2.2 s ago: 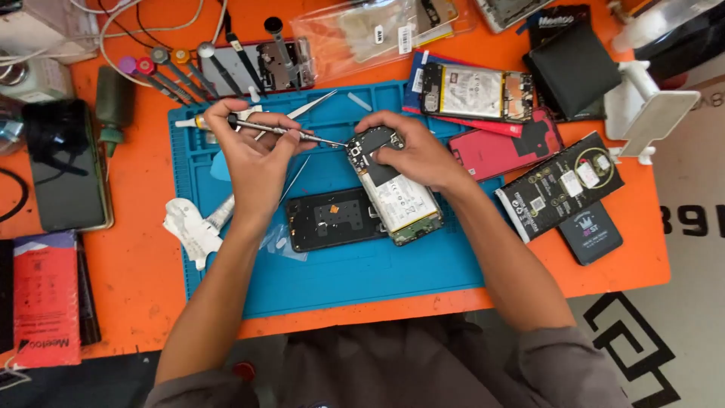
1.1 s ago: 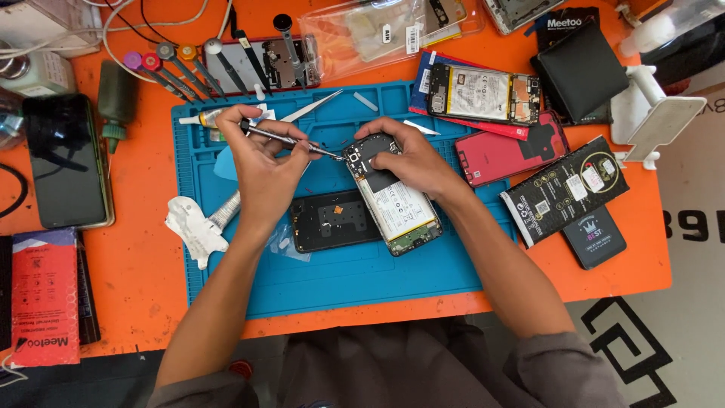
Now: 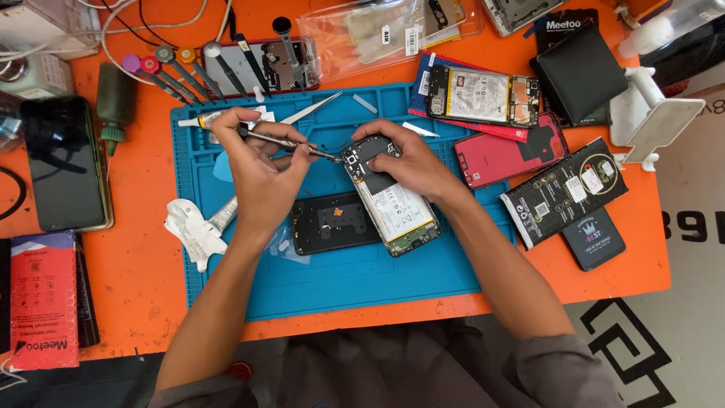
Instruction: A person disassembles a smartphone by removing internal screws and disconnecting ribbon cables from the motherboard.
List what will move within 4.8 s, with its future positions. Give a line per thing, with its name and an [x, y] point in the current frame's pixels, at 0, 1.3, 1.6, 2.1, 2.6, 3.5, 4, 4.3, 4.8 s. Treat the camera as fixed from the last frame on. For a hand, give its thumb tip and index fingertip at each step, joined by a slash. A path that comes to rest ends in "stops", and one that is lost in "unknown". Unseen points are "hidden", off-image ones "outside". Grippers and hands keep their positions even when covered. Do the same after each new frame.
silver precision screwdriver: [289, 144] [298, 144] [300, 144] [297, 142] [299, 142] [295, 152] [302, 154] stops
left hand: [301, 147]/[259, 114] [316, 146]/[270, 123] [316, 147]/[273, 125] [315, 144]/[268, 123] [317, 145]/[272, 123] [314, 150]/[282, 120] [316, 157]/[297, 140] [320, 160]/[309, 138] [322, 158]/[307, 141]
right hand: [372, 169]/[351, 139] [356, 158]/[358, 148] [357, 157]/[359, 148] [357, 163]/[359, 151] [357, 165]/[358, 152] [365, 171]/[345, 149] [363, 165]/[345, 143] [362, 165]/[344, 142] [364, 169]/[345, 137]

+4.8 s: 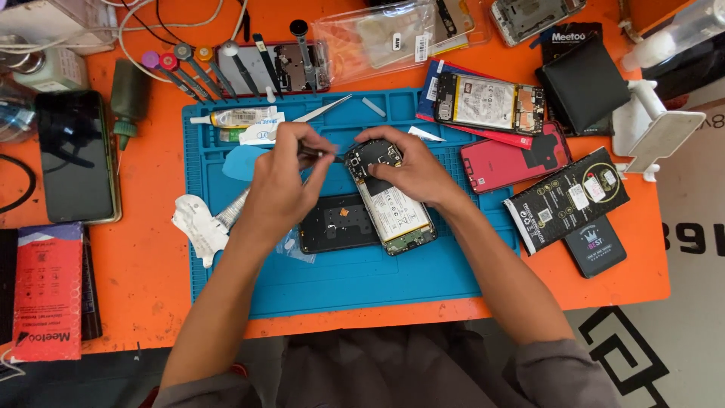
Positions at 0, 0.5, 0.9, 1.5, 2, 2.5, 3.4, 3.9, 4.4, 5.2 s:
silver precision screwdriver: [315, 152] [312, 154] [318, 157] [311, 159] [326, 174] [324, 173] [304, 138] [311, 145] [322, 154] [324, 156]
left hand: [333, 157]/[320, 141] [338, 156]/[312, 148] [335, 162]/[320, 149] [328, 165]/[308, 142] [336, 187]/[330, 155] [334, 185]/[324, 152] [315, 139]/[277, 113] [330, 151]/[299, 122] [341, 154]/[332, 146] [341, 156]/[324, 152]

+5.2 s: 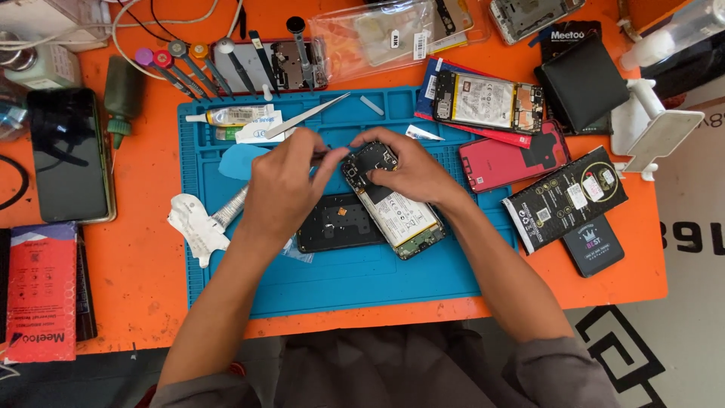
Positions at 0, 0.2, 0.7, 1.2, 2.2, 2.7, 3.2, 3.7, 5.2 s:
silver precision screwdriver: [322, 155] [329, 154] [323, 154] [327, 155] [307, 146] [310, 162] [301, 156] [295, 137] [306, 143]
left hand: [339, 155]/[322, 151] [345, 159]/[339, 136] [339, 158]/[332, 144] [340, 159]/[329, 146] [320, 153]/[297, 123] [318, 175]/[313, 134] [315, 166]/[295, 122] [306, 142]/[265, 109] [317, 151]/[280, 114]
right hand: [373, 176]/[351, 144] [373, 172]/[351, 140] [372, 174]/[352, 143] [373, 178]/[350, 147] [373, 177]/[351, 146] [374, 174]/[354, 144] [374, 175]/[353, 158] [367, 162]/[354, 168] [360, 167]/[358, 164]

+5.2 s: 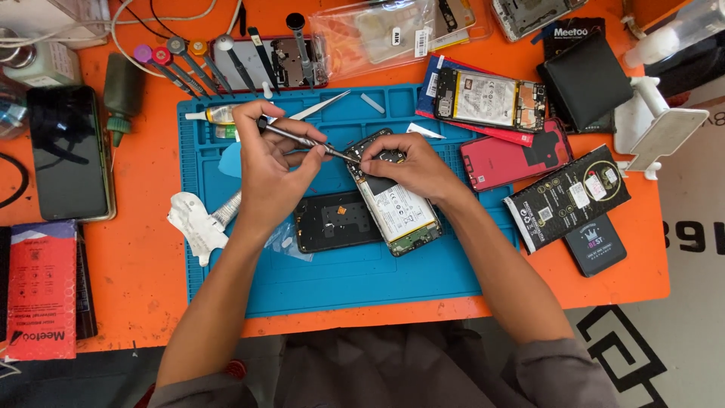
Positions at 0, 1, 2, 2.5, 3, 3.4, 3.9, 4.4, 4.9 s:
silver precision screwdriver: [306, 142] [315, 150] [360, 172] [346, 161] [351, 166] [366, 169] [357, 171] stops
left hand: [317, 149]/[279, 112] [332, 157]/[300, 123] [366, 177]/[371, 155] [362, 165]/[351, 145] [364, 168]/[356, 148] [372, 174]/[360, 165] [366, 175]/[367, 152] [368, 169]/[365, 158] [368, 169]/[352, 169]
right hand: [360, 166]/[358, 162] [386, 156]/[353, 141] [386, 152]/[355, 139] [385, 155]/[354, 142] [385, 153]/[354, 139] [384, 152]/[354, 140] [380, 154]/[351, 143] [383, 155]/[352, 142] [385, 152]/[354, 139]

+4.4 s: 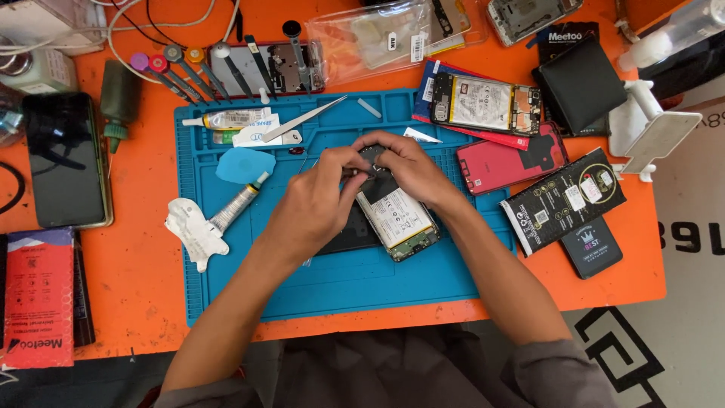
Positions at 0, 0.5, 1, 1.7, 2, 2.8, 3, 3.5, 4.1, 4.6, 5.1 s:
silver precision screwdriver: [350, 171] [353, 171] [353, 177] [346, 171] [308, 169] [290, 142] [292, 140] [295, 142] stops
left hand: [365, 175]/[361, 164] [364, 174]/[349, 174] [371, 180]/[359, 164] [357, 174]/[351, 164] [322, 181]/[313, 154] [300, 144]/[267, 116] [302, 142]/[269, 114] [309, 145]/[276, 117] [312, 148]/[280, 121] [306, 144]/[274, 116] [313, 147]/[280, 120]
right hand: [380, 159]/[349, 147] [382, 156]/[351, 145] [378, 158]/[349, 146] [378, 157]/[349, 146] [380, 161]/[348, 149] [376, 162]/[352, 152] [364, 172]/[350, 161] [356, 167]/[355, 161] stops

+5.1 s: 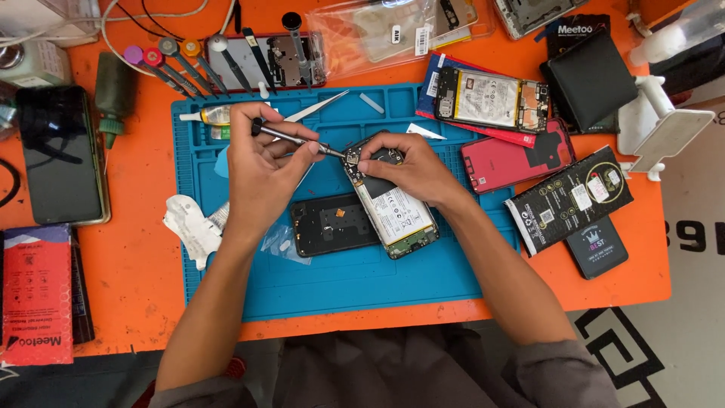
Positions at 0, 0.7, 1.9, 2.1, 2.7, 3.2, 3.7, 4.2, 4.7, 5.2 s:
silver precision screwdriver: [298, 141] [296, 152] [303, 157] [311, 156] [305, 158] [295, 172] [288, 158] [289, 142] stops
left hand: [314, 145]/[279, 117] [311, 152]/[287, 130] [324, 156]/[299, 156] [327, 160]/[307, 144] [317, 165]/[308, 150] [307, 187]/[306, 155] [304, 171]/[273, 127] [310, 142]/[262, 112] stops
right hand: [357, 164]/[358, 157] [364, 174]/[354, 155] [364, 172]/[351, 152] [365, 174]/[352, 154] [366, 174]/[352, 153] [369, 164]/[357, 139] [383, 162]/[359, 135] [363, 171]/[353, 158] [357, 164]/[356, 155] [356, 163]/[360, 158]

